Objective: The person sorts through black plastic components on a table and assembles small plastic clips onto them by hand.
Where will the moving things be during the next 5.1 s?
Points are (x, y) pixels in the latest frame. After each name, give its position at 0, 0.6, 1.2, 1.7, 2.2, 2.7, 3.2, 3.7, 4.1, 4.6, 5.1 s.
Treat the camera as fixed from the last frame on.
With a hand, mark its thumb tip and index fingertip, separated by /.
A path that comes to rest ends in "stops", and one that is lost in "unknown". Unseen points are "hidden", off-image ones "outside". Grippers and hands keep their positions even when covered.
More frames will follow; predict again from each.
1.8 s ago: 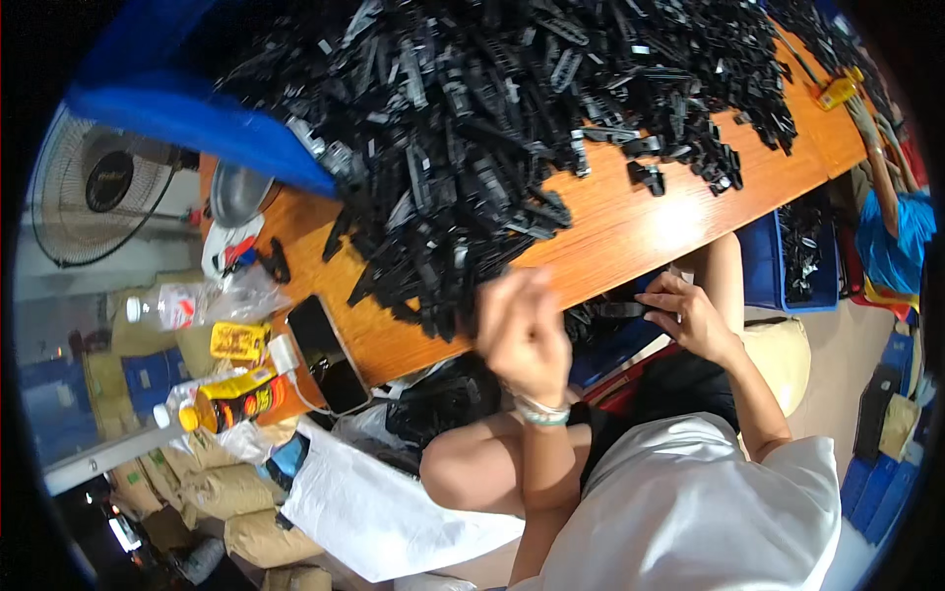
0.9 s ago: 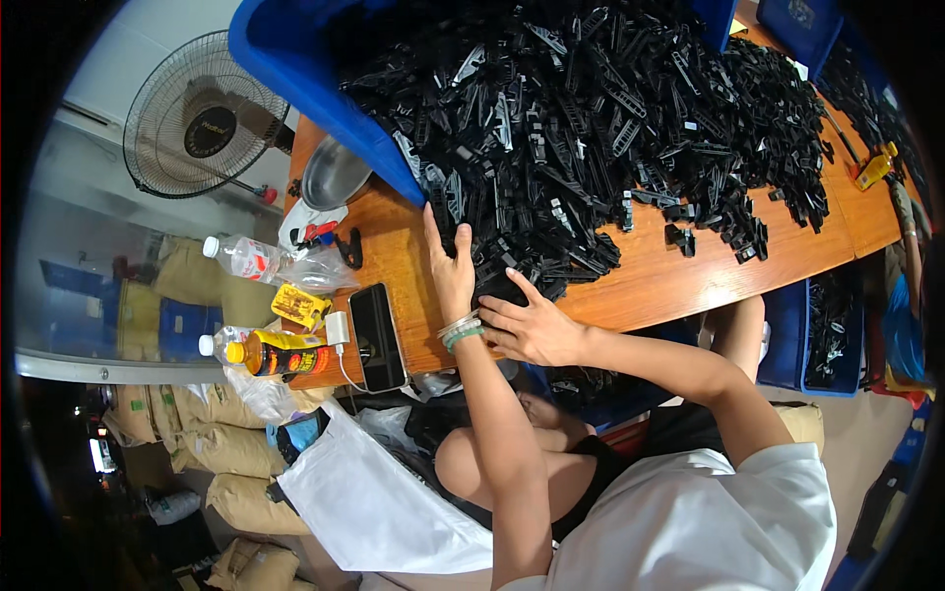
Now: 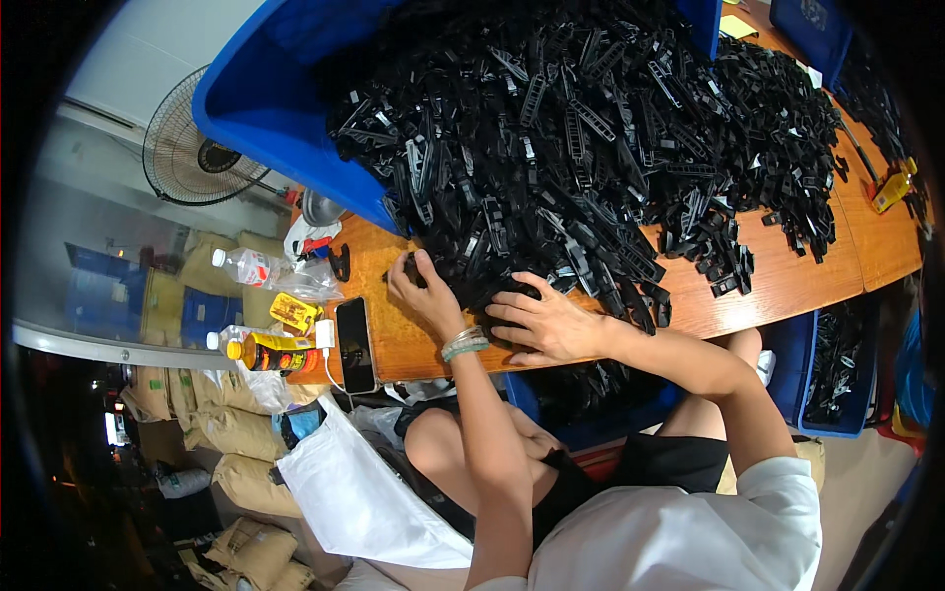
left hand: (418, 253)/(397, 250) (460, 286)/(428, 268) (380, 262)/(358, 258) (391, 260)/(375, 254) (400, 292)/(385, 289) (393, 321)/(383, 306) (418, 338)/(401, 319) (430, 343)/(408, 322) (446, 334)/(418, 314) (607, 327)/(607, 307) (634, 319)/(645, 303)
right hand: (513, 363)/(495, 333) (517, 362)/(492, 329) (515, 362)/(489, 330) (516, 358)/(495, 323) (520, 325)/(497, 297) (702, 266)/(704, 240) (678, 304)/(690, 278) (660, 311)/(670, 283) (656, 312)/(665, 284) (679, 316)/(691, 288) (678, 300)/(677, 279)

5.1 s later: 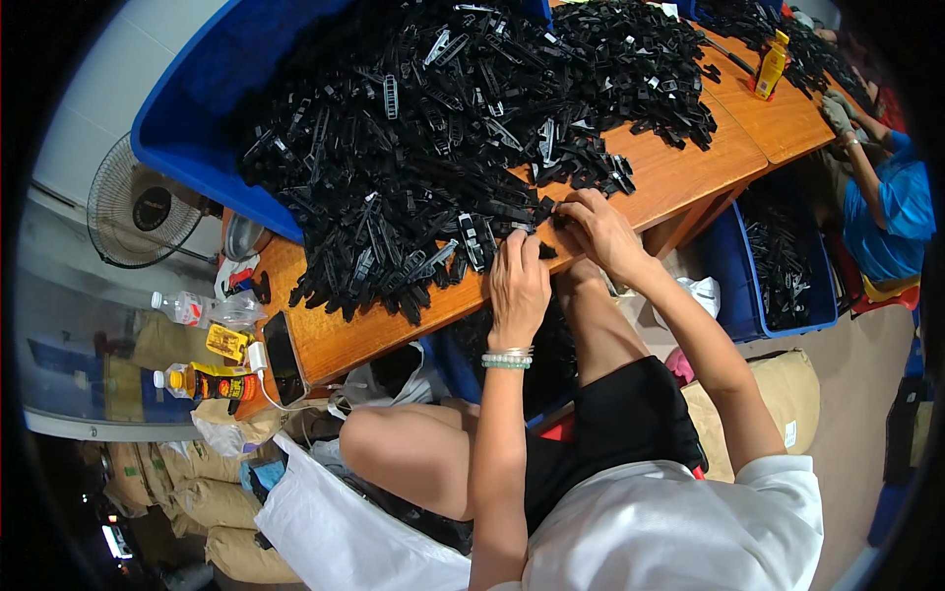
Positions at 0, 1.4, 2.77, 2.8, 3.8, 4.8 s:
long black plastic component: (532, 245) (545, 267) hidden hidden hidden hidden
small black plastic clip: (561, 219) (564, 258) hidden hidden hidden hidden
long black plastic component: hidden (483, 246) (500, 252) (507, 255) (524, 255) hidden
small black plastic clip: hidden (549, 216) (567, 221) (567, 223) (548, 264) hidden
left hand: (532, 259)/(535, 238) (543, 276)/(541, 253) (514, 272)/(508, 254) (520, 271)/(513, 252) (520, 275)/(510, 245) (480, 282)/(469, 272)
right hand: (571, 229)/(562, 209) (580, 267)/(569, 248) (573, 233)/(575, 213) (573, 235)/(576, 216) (560, 276)/(557, 254) (629, 196)/(632, 179)

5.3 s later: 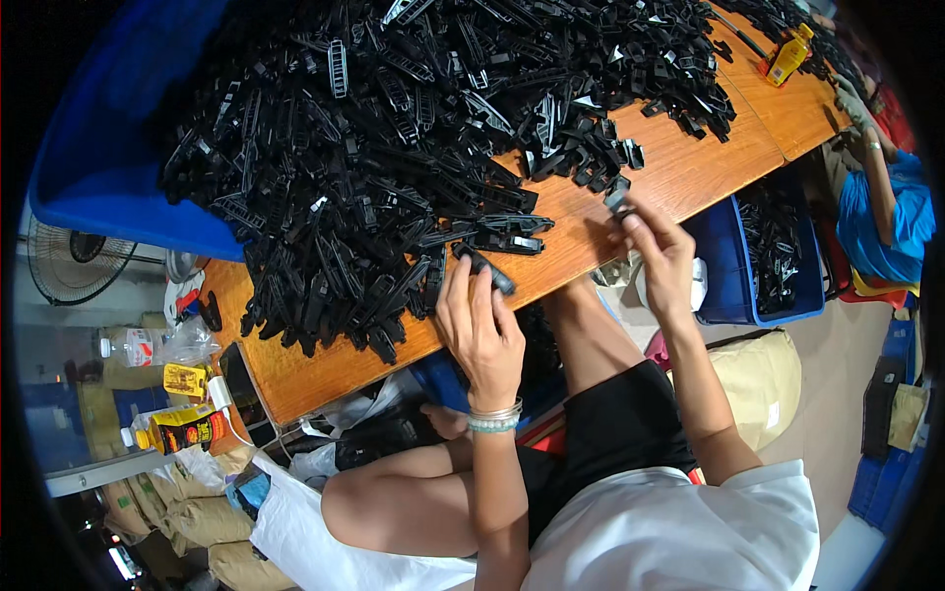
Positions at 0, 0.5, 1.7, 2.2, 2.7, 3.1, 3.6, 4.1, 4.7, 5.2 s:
long black plastic component: (486, 270) (518, 264) hidden hidden hidden hidden hidden hidden hidden hidden
small black plastic clip: (619, 201) (552, 268) hidden hidden hidden hidden hidden hidden hidden hidden
long black plastic component: (509, 244) (509, 244) (528, 267) (529, 268) (533, 295) hidden hidden hidden hidden hidden
small black plastic clip: hidden (619, 192) (603, 221) (558, 263) (552, 295) hidden hidden hidden hidden hidden
long black plastic component: (514, 225) (514, 225) (514, 225) (514, 225) (514, 225) (545, 234) (532, 267) (529, 269) hidden hidden
small black plastic clip: hidden hidden hidden hidden hidden (604, 184) (582, 220) (555, 269) hidden hidden
long black plastic component: hidden hidden hidden hidden hidden hidden hidden hidden (458, 222) (499, 256)
left hand: (494, 286)/(483, 267) (499, 283)/(492, 259) (521, 283)/(507, 257) (518, 283)/(510, 261) (511, 288)/(508, 262) (556, 254)/(551, 233) (518, 281)/(508, 262) (522, 288)/(520, 268) (465, 248)/(463, 221) (533, 267)/(520, 254)
right hand: (624, 224)/(620, 195) (561, 285)/(563, 257) (612, 236)/(603, 215) (566, 277)/(563, 252) (564, 310)/(556, 284) (615, 197)/(616, 180) (593, 236)/(592, 210) (571, 276)/(555, 256) (614, 184)/(624, 161) (620, 177)/(619, 150)

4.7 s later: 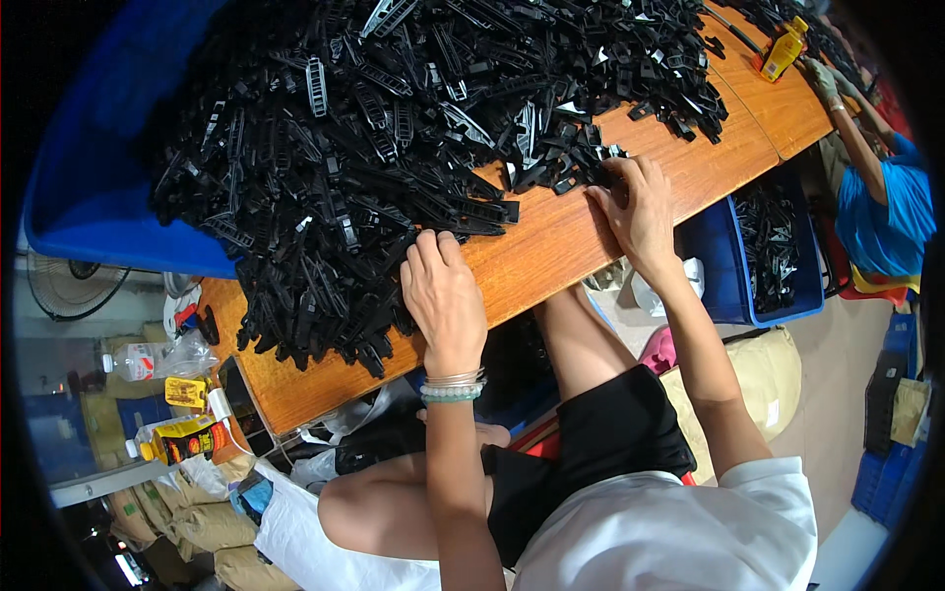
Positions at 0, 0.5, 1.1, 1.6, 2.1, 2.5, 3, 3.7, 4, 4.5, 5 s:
long black plastic component: (440, 236) (481, 270) (508, 280) (519, 284) (521, 283) (517, 284) hidden hidden hidden hidden hidden
small black plastic clip: hidden hidden (619, 173) (624, 164) (553, 260) (542, 275) hidden hidden hidden hidden hidden
long black plastic component: hidden hidden hidden hidden hidden hidden (499, 246) (499, 284) (520, 287) (516, 293) hidden
small black plastic clip: hidden hidden hidden (565, 186) (565, 186) (565, 186) (565, 186) (557, 243) (560, 267) (537, 285) hidden
left hand: (449, 262)/(445, 235) (516, 280)/(501, 267) (488, 306)/(479, 288) (498, 301)/(492, 285) (503, 299)/(495, 282) (499, 299)/(496, 280) (518, 266)/(514, 239) (498, 304)/(482, 291) (497, 306)/(491, 286) (514, 305)/(506, 285) (494, 271)/(488, 262)
right hand: (599, 191)/(608, 168) (604, 183)/(603, 157) (616, 185)/(618, 165) (619, 187)/(622, 174) (557, 273)/(545, 246) (549, 290)/(540, 264) (585, 236)/(574, 209) (559, 257)/(559, 236) (571, 279)/(567, 256) (550, 290)/(539, 271) (519, 204)/(523, 186)

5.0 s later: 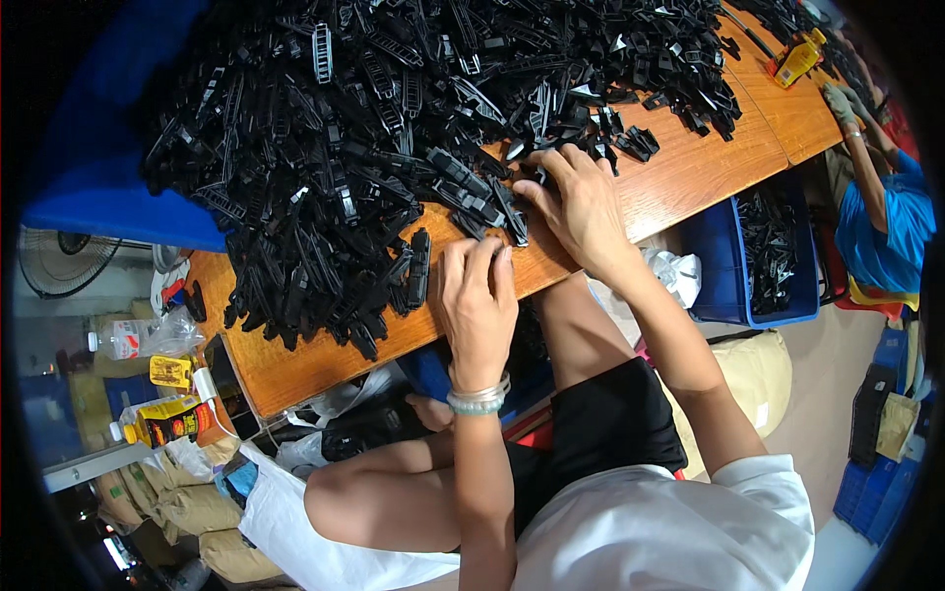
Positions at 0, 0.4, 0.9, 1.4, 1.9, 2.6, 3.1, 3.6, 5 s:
long black plastic component: (470, 228) (477, 258) (461, 250) (533, 270) hidden hidden hidden hidden hidden
small black plastic clip: (534, 174) (554, 184) (568, 222) (562, 258) hidden hidden hidden hidden hidden
long black plastic component: hidden hidden hidden (486, 249) (496, 245) (524, 271) (538, 272) hidden hidden
small black plastic clip: hidden hidden (555, 187) (555, 187) (555, 187) (555, 261) (564, 262) hidden hidden
left hand: (500, 252)/(495, 243) (498, 286)/(479, 278) (469, 267)/(452, 271) (511, 285)/(507, 264) (491, 261)/(485, 236) (521, 288)/(514, 264) (527, 288)/(520, 265) (509, 263)/(498, 225) (536, 238)/(531, 231)
right hand: (530, 184)/(535, 166) (561, 202)/(558, 175) (578, 238)/(578, 209) (575, 271)/(567, 246) (573, 221)/(565, 193) (569, 277)/(555, 248) (585, 274)/(571, 247) (574, 274)/(555, 251) (583, 149)/(572, 130)

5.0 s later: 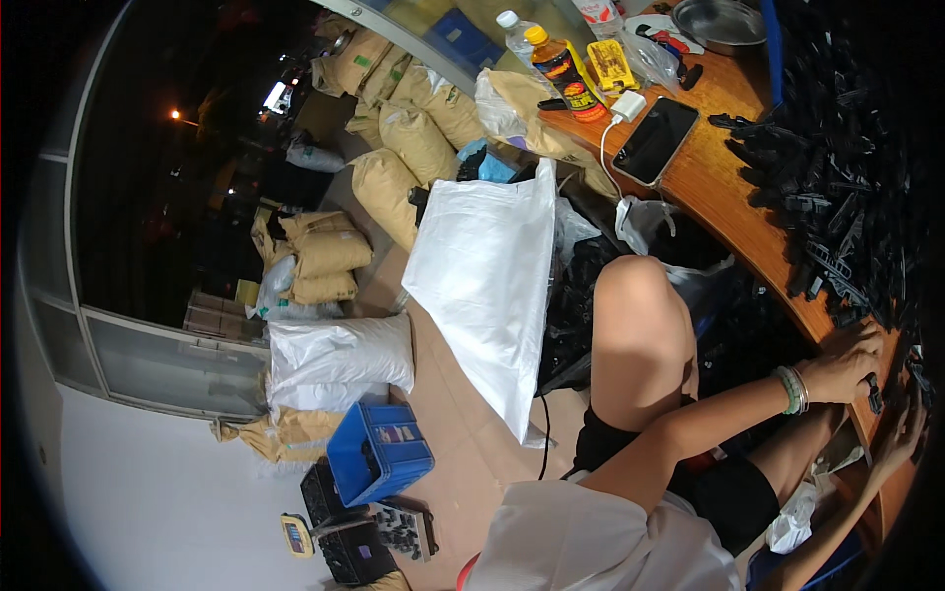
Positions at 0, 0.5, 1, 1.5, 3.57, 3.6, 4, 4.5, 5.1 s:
small black plastic clip: hidden hidden hidden hidden (885, 430) (881, 425) (868, 414) hidden hidden
small black plastic clip: hidden hidden hidden hidden (901, 410) (901, 410) (901, 410) (900, 406) (903, 446)
left hand: (864, 393)/(866, 386) (862, 394)/(870, 388) (854, 391)/(863, 383) (850, 383)/(863, 374) (855, 387)/(869, 376) (855, 387)/(869, 376) (853, 395)/(867, 385) (889, 351)/(901, 350) (887, 398)/(891, 389)
right hand: (906, 402)/(915, 387) (895, 437)/(906, 419) (879, 447)/(895, 424) (862, 427)/(872, 411) (877, 438)/(890, 428) (876, 438)/(888, 427) (862, 427)/(877, 408) (891, 423)/(905, 412) unknown

